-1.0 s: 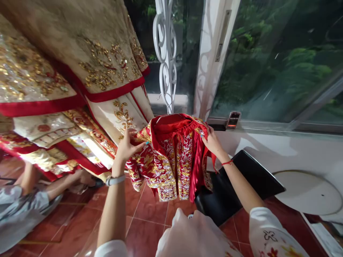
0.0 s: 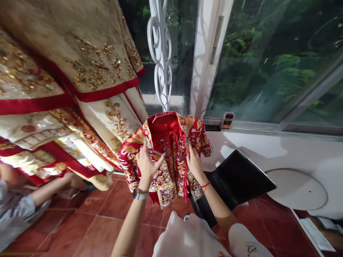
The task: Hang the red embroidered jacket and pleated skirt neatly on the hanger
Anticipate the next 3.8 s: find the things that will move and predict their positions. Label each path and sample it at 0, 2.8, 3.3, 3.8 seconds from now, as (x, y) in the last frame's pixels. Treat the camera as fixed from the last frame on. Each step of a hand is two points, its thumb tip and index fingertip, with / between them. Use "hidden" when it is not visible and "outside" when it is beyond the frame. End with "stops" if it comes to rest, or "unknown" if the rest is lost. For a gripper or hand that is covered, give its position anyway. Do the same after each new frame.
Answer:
left hand: (158, 150)/(143, 140) (173, 200)/(171, 193) (173, 200)/(170, 192) (173, 200)/(173, 200)
right hand: (188, 153)/(188, 140) (177, 201)/(175, 197) (177, 197)/(174, 193) (181, 195)/(183, 200)

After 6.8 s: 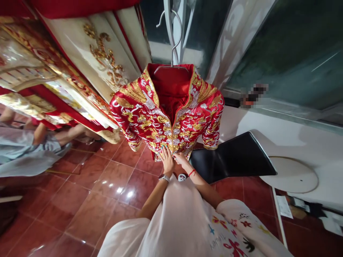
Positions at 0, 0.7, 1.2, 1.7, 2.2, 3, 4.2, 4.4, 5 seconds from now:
left hand: (172, 157)/(168, 147) (173, 155)/(171, 145) (173, 151)/(167, 143) (174, 147)/(168, 139) (173, 143)/(169, 134) (173, 129)/(166, 118) (125, 86)/(121, 82) (117, 80)/(125, 93) (141, 117)/(133, 109)

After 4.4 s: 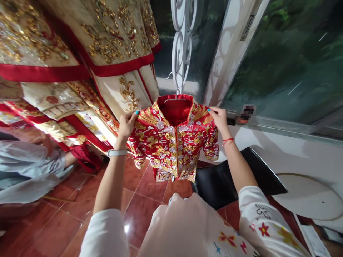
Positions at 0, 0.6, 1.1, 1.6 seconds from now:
left hand: (136, 109)/(140, 117) (151, 136)/(145, 129) (174, 142)/(174, 142) (152, 139)/(149, 138)
right hand: (208, 107)/(206, 109) (193, 130)/(192, 130) (173, 133)/(178, 142) (207, 121)/(211, 116)

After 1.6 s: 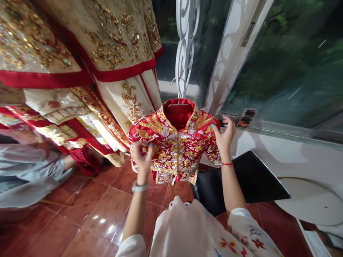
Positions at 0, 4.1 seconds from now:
left hand: (153, 143)/(151, 142) (145, 167)/(141, 164)
right hand: (209, 126)/(213, 120) (209, 189)/(208, 187)

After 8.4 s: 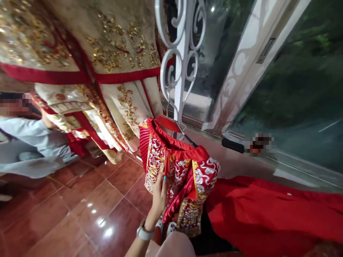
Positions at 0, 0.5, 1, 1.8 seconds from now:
red pleated embroidered skirt: (177, 171) (176, 169) (165, 167) (161, 165)
left hand: (166, 178)/(169, 175) (168, 206)/(172, 201) (167, 235)/(171, 236) (152, 160)/(159, 147)

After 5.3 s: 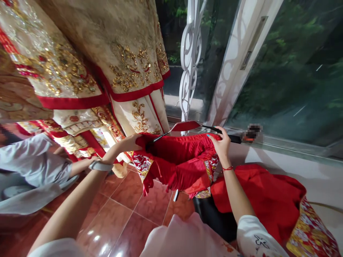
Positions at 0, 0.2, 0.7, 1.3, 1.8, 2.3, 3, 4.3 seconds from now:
red pleated embroidered skirt: (177, 164) (178, 164) (184, 173) (191, 171) (181, 168) (179, 161) stops
left hand: (142, 144)/(144, 138) (155, 140)/(153, 136) (156, 136)/(158, 135) (155, 140)/(158, 137) (155, 146)/(156, 134) (163, 164)/(157, 150) (178, 196)/(181, 192) (179, 186)/(181, 183)
right hand: (209, 135)/(214, 129) (209, 140)/(214, 133) (223, 145)/(225, 143) (215, 122)/(215, 121) (209, 149)/(206, 131) (183, 173)/(181, 161) (181, 190)/(181, 187) unknown

